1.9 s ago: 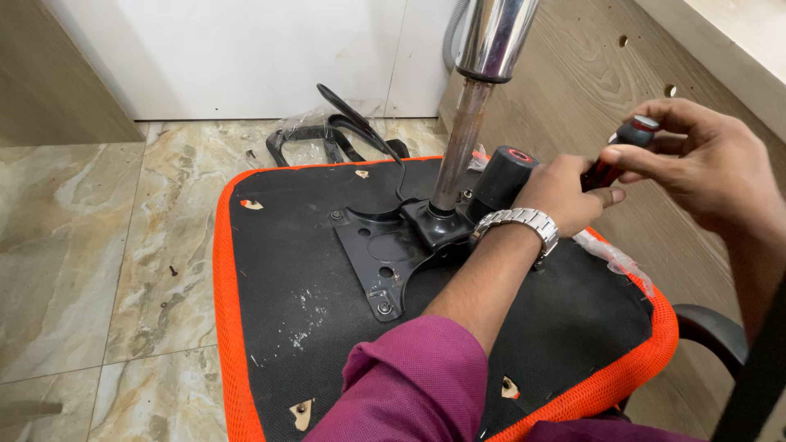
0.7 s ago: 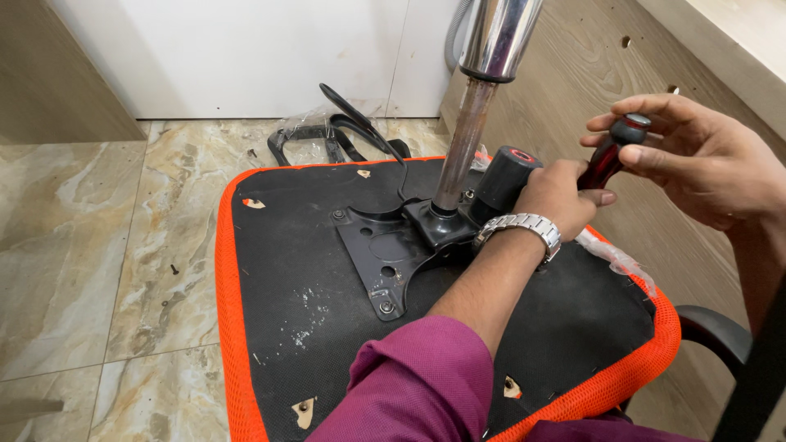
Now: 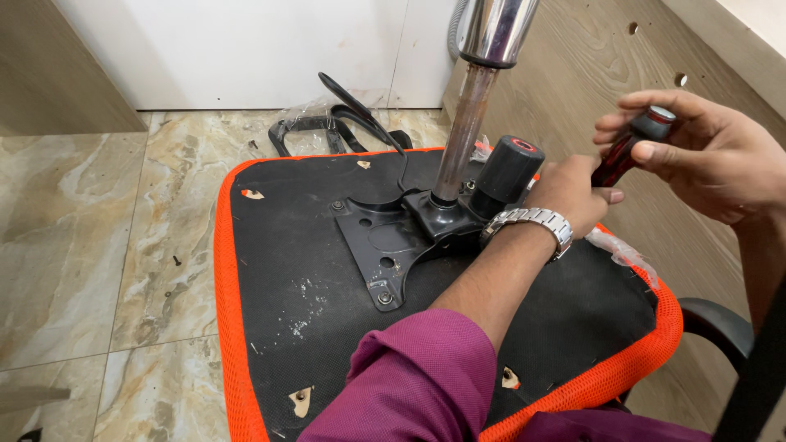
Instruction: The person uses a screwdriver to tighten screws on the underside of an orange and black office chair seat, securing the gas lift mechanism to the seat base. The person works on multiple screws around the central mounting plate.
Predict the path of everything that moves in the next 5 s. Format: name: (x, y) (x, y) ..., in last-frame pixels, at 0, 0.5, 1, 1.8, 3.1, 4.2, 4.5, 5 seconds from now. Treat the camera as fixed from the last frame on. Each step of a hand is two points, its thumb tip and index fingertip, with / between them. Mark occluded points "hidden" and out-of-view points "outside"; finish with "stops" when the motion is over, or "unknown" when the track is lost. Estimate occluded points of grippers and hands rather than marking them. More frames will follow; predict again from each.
red and black screwdriver: (620, 156) (605, 158) (598, 174) (596, 177) (611, 174) (603, 176) (613, 174) (600, 178)
left hand: (623, 195)/(605, 179) (619, 190)/(599, 171) (621, 194)/(598, 180) (611, 197)/(586, 195) (604, 206)/(594, 183) (609, 201)/(587, 194) (608, 204)/(600, 193) (597, 203)/(594, 195)
right hand: (641, 147)/(622, 105) (612, 137)/(626, 108) (641, 88)/(631, 124) (622, 91)/(619, 124) (630, 122)/(616, 127) (621, 110)/(616, 122) (613, 102)/(632, 112) (627, 101)/(627, 130)

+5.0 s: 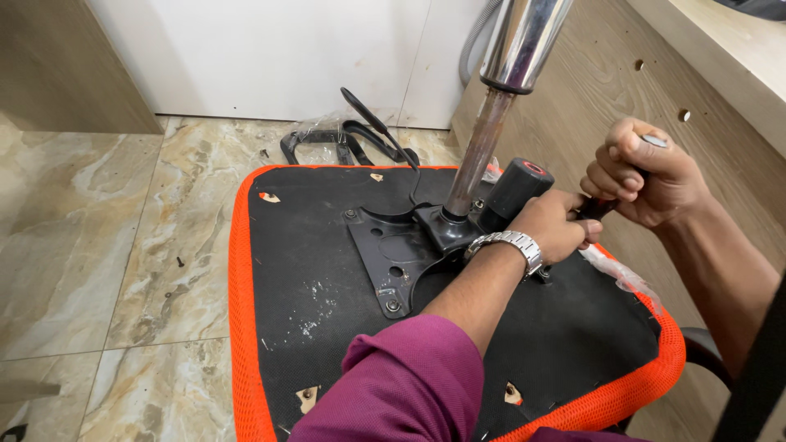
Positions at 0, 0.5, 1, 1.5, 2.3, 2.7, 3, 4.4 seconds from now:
left hand: (598, 226)/(595, 218) (610, 237)/(601, 217) (606, 228)/(597, 218) (605, 230)/(593, 219) (603, 237)/(595, 229) (607, 232)/(596, 217) (606, 230)/(587, 223) (601, 234)/(588, 223)
right hand: (630, 132)/(629, 159) (628, 137)/(638, 152) (641, 126)/(642, 159) (613, 125)/(622, 145) (622, 121)/(627, 158) (637, 144)/(625, 164) (621, 129)/(634, 164) (616, 121)/(621, 154)

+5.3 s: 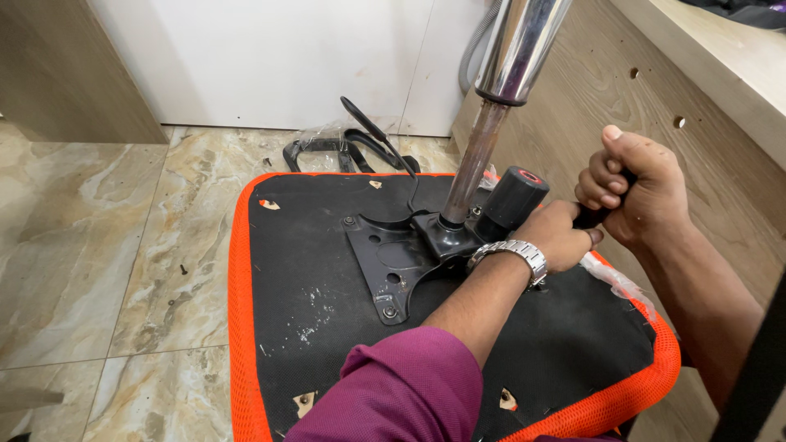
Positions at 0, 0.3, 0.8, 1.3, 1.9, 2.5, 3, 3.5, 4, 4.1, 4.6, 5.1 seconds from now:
left hand: (602, 236)/(591, 222) (594, 235)/(589, 228) (601, 239)/(595, 230) (597, 239)/(594, 236) (597, 235)/(596, 229) (590, 240)/(588, 239) (606, 237)/(598, 221) (593, 235)/(590, 218) (588, 240)/(585, 237) (592, 234)/(593, 237) (591, 230)/(595, 226) (590, 227)/(596, 226)
right hand: (616, 133)/(628, 166) (623, 127)/(628, 162) (639, 155)/(630, 165) (616, 130)/(629, 162) (625, 128)/(633, 159) (628, 140)/(636, 185) (640, 133)/(643, 171) (626, 133)/(615, 158) (625, 141)/(638, 185) (617, 140)/(633, 182) (617, 126)/(624, 165) (613, 133)/(620, 163)

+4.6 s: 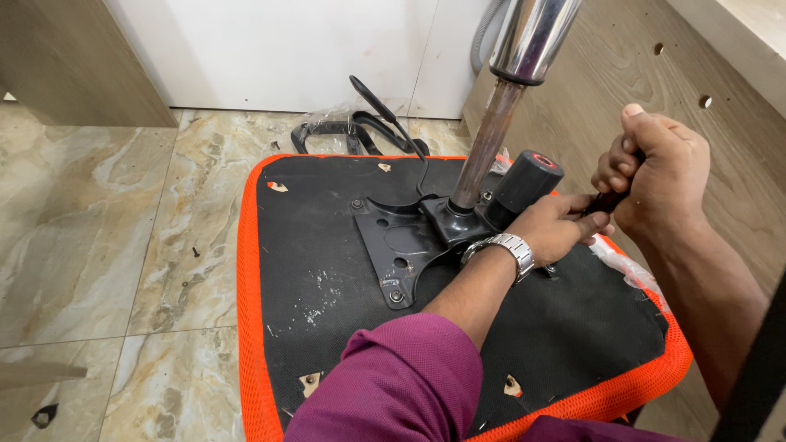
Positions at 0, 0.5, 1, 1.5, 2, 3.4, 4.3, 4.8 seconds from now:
red and black screwdriver: (610, 198) (612, 195) (609, 195) (605, 196) (606, 198) (594, 207) (595, 221) (635, 255)
orange and black office chair: (438, 259) (438, 259) (438, 259) (438, 259) (438, 259) (456, 253) (446, 267) (453, 280)
left hand: (604, 217)/(607, 212) (602, 214)/(609, 213) (598, 210)/(599, 207) (596, 210)/(597, 206) (577, 201)/(570, 186) (512, 124)/(493, 141) (470, 117)/(454, 132) (485, 145)/(470, 157)
right hand: (633, 107)/(640, 148) (628, 115)/(635, 147) (633, 107)/(634, 150) (620, 109)/(628, 139) (612, 111)/(623, 138) (548, 152)/(526, 161) (556, 149)/(538, 165) (570, 200)/(551, 198)

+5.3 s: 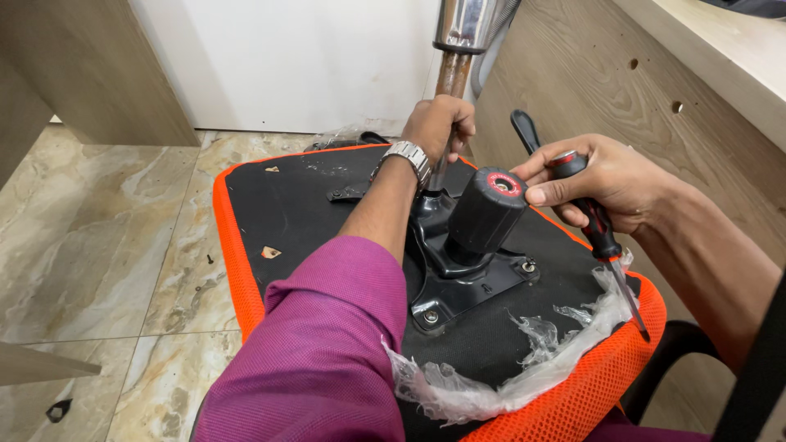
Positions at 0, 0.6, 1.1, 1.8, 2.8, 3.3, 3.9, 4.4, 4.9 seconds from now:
red and black screwdriver: (598, 230) (591, 233) (578, 236) (582, 219) (601, 222) (580, 216) (587, 254) (624, 187) (612, 210)
left hand: (465, 115)/(463, 132) (476, 123)/(470, 130) (488, 121)/(480, 132) (468, 118)/(463, 131) (478, 120)/(478, 131) (495, 130)/(499, 143) (641, 162)/(647, 130) (579, 267)/(547, 224) (544, 298)/(542, 280)
right hand: (533, 197)/(515, 187) (523, 207)/(518, 192) (507, 198)/(509, 187) (510, 196)/(500, 178) (536, 196)/(513, 177) (515, 212)/(505, 198) (544, 184)/(533, 177) (635, 114)/(625, 117) (635, 127)/(623, 131)

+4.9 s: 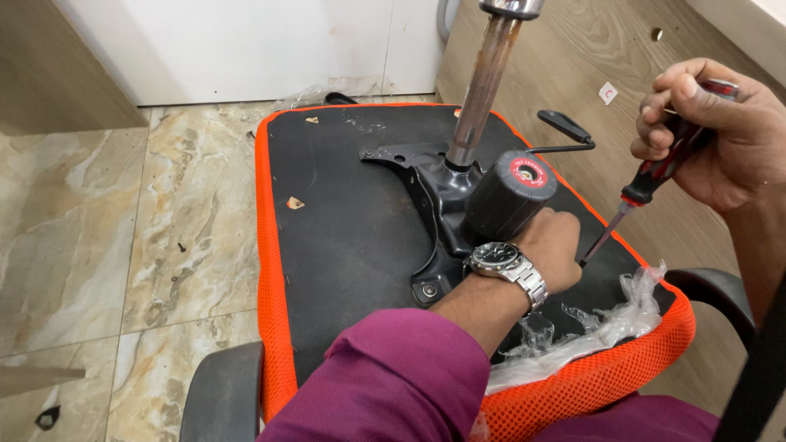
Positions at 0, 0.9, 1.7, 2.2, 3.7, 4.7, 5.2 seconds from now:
red and black screwdriver: (653, 172) (640, 172) (637, 175) (638, 168) (623, 160) stops
left hand: (568, 266)/(565, 248) (588, 283)/(572, 252) (559, 279)/(569, 254) (554, 276)/(560, 238) (559, 269)/(566, 237) (561, 268)/(567, 236) (557, 274)/(568, 234)
right hand: (684, 80)/(669, 85) (653, 89)/(659, 112) (642, 92)/(659, 117) (686, 72)/(685, 101) (669, 117)/(665, 71) (677, 110)/(669, 77) (692, 104)/(681, 59)

